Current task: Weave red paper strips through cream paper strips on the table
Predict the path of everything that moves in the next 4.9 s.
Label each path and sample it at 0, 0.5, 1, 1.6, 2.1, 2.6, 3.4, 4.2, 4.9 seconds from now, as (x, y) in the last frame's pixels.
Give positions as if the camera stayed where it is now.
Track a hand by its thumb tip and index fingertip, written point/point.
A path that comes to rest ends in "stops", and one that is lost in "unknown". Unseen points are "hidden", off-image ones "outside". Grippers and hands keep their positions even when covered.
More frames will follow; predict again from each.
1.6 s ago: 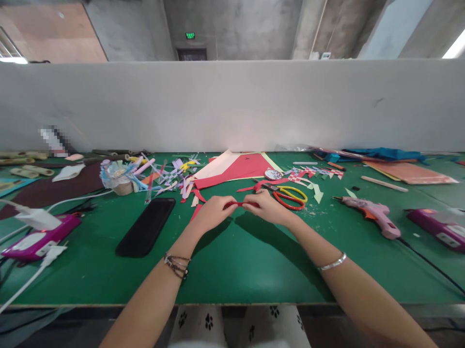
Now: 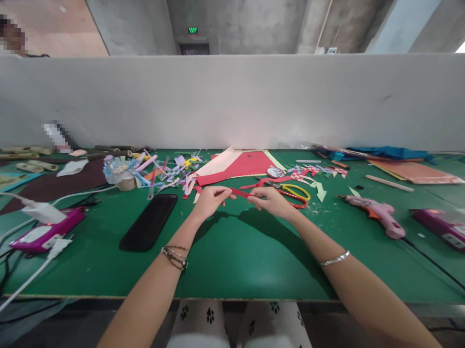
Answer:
red paper strip: (239, 193) (239, 192) (239, 187) (238, 181) (240, 178) (240, 197) (242, 216) (193, 236) (189, 230)
red paper strip: (273, 180) (273, 180) (273, 180) (273, 180) (273, 180) (273, 180) (273, 180) (273, 180) (261, 185)
left hand: (232, 191)/(236, 197) (227, 189)/(232, 197) (217, 183)/(223, 192) (213, 181)/(220, 187) (213, 178)/(220, 184) (223, 182)/(226, 177) (243, 220)/(240, 238) (198, 226)/(205, 210) (199, 229)/(203, 215)
right hand: (248, 198)/(251, 206) (249, 196)/(254, 203) (259, 193)/(262, 200) (262, 183)/(263, 185) (265, 177)/(264, 183) (260, 184)/(261, 193) (251, 193)/(254, 198) (204, 207)/(204, 211) (266, 186)/(256, 185)

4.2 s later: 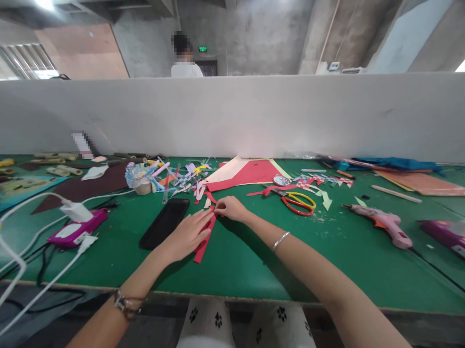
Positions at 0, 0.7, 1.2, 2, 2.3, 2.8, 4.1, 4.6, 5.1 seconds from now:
red paper strip: (206, 237) (203, 231) (211, 222) stops
red paper strip: (280, 189) (268, 192) (270, 185) (254, 219) (252, 212) (254, 217) (252, 201) stops
left hand: (210, 229)/(215, 214) (210, 232)/(213, 219) (245, 197)/(242, 182) (260, 204)/(263, 221) (261, 204)/(253, 215) (258, 209)/(261, 216) (243, 201)/(242, 206) (246, 201)/(245, 202) (244, 197)/(244, 199)
right hand: (215, 212)/(215, 216) (273, 194)/(262, 192) (271, 180)/(266, 190) (261, 197)/(244, 194) (259, 194)/(249, 186) (253, 199)/(253, 198) (255, 203)/(255, 206) (253, 202)/(255, 210) (251, 205)/(255, 211)

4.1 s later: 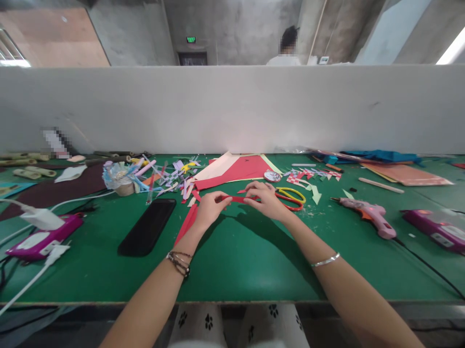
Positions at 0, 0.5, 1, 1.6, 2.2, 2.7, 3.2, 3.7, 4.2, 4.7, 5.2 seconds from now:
red paper strip: (238, 199) (237, 197) (237, 196) (234, 194) (229, 187) (228, 185) (233, 193) (230, 191) (226, 187) (229, 192) (229, 193)
red and yellow handled scissors: (286, 197) (286, 197) (286, 197) (286, 197) (286, 197) (286, 197) (286, 197) (286, 197) (286, 197) (276, 194) (264, 188)
left hand: (232, 199)/(231, 204) (234, 198)/(233, 200) (232, 195)/(233, 196) (224, 189)/(226, 194) (208, 181)/(212, 187) (203, 180)/(207, 182) (217, 184)/(220, 187) (220, 184)/(222, 190) (203, 178)/(207, 181) (209, 180)/(213, 183) (210, 180)/(214, 183)
right hand: (243, 200)/(244, 204) (242, 199)/(244, 208) (239, 203)/(244, 208) (242, 200)/(240, 207) (249, 192)/(250, 198) (251, 188)/(251, 195) (250, 185)/(246, 184) (237, 198)/(235, 208) (246, 193)/(245, 204) (273, 194)/(274, 195) (263, 193)/(268, 195)

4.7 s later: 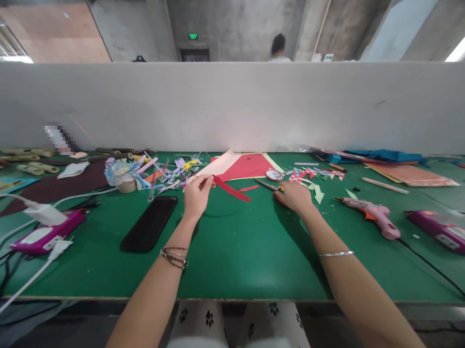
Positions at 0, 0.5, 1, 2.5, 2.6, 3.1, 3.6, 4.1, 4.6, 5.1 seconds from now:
red paper strip: (231, 190) (228, 191) (215, 191) (213, 192) (213, 192) (221, 192) (255, 192) (255, 185) (287, 209) (236, 245)
red and yellow handled scissors: (279, 192) (267, 186) (246, 200) (240, 210) (240, 210) (249, 199) (294, 199) stops
left hand: (211, 178)/(215, 180) (212, 178)/(216, 181) (206, 175)/(209, 179) (205, 175)/(205, 182) (204, 175)/(206, 182) (204, 175)/(206, 182) (222, 181)/(223, 187) (202, 177)/(205, 182) (245, 203)/(241, 220) (209, 255)/(196, 273)
right hand: (275, 193)/(276, 193) (266, 192)/(270, 193) (236, 206)/(247, 207) (227, 214)/(244, 219) (227, 214)/(244, 219) (238, 198)/(247, 212) (256, 190)/(250, 179) (250, 195)/(244, 203) (250, 198)/(255, 208) (241, 210)/(248, 217)

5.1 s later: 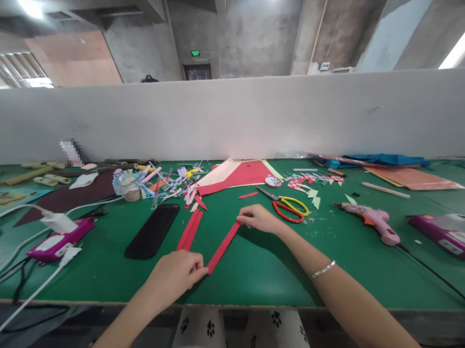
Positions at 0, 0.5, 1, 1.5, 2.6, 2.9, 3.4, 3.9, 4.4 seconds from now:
red paper strip: (224, 246) (181, 239) (189, 232) stops
long cream paper sheet: (219, 173) (219, 173) (219, 173) hidden (226, 145) (237, 160) (238, 237) (252, 236) (256, 232)
left hand: (207, 261)/(194, 279) (214, 279)/(219, 250) (201, 260)/(202, 237) unknown
right hand: (239, 216)/(246, 224) (201, 219)/(205, 221) (220, 205)/(218, 207) (234, 219)/(231, 222) (234, 218)/(230, 221) (251, 197)/(250, 186) (248, 222)/(243, 228) (253, 228)/(246, 229) (240, 244)/(234, 226)

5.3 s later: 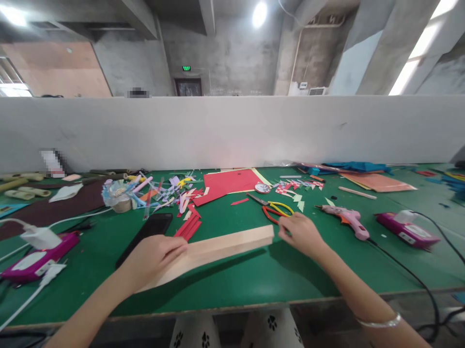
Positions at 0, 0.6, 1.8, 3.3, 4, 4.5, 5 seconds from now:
long cream paper sheet: (207, 252) (220, 263) (206, 250) (222, 210) (228, 228) (239, 227) (245, 252)
left hand: (188, 245)/(183, 260) (226, 245)/(222, 254) (203, 240)/(198, 250) (198, 206)/(196, 206) (198, 184)/(205, 183) (219, 173)/(223, 185) (223, 181)/(223, 185)
right hand: (282, 225)/(281, 234) (235, 246)/(240, 251) (265, 226)/(264, 234) (248, 217)/(254, 229) (233, 211)/(236, 207) (223, 169)/(226, 174) (233, 178)/(240, 186)

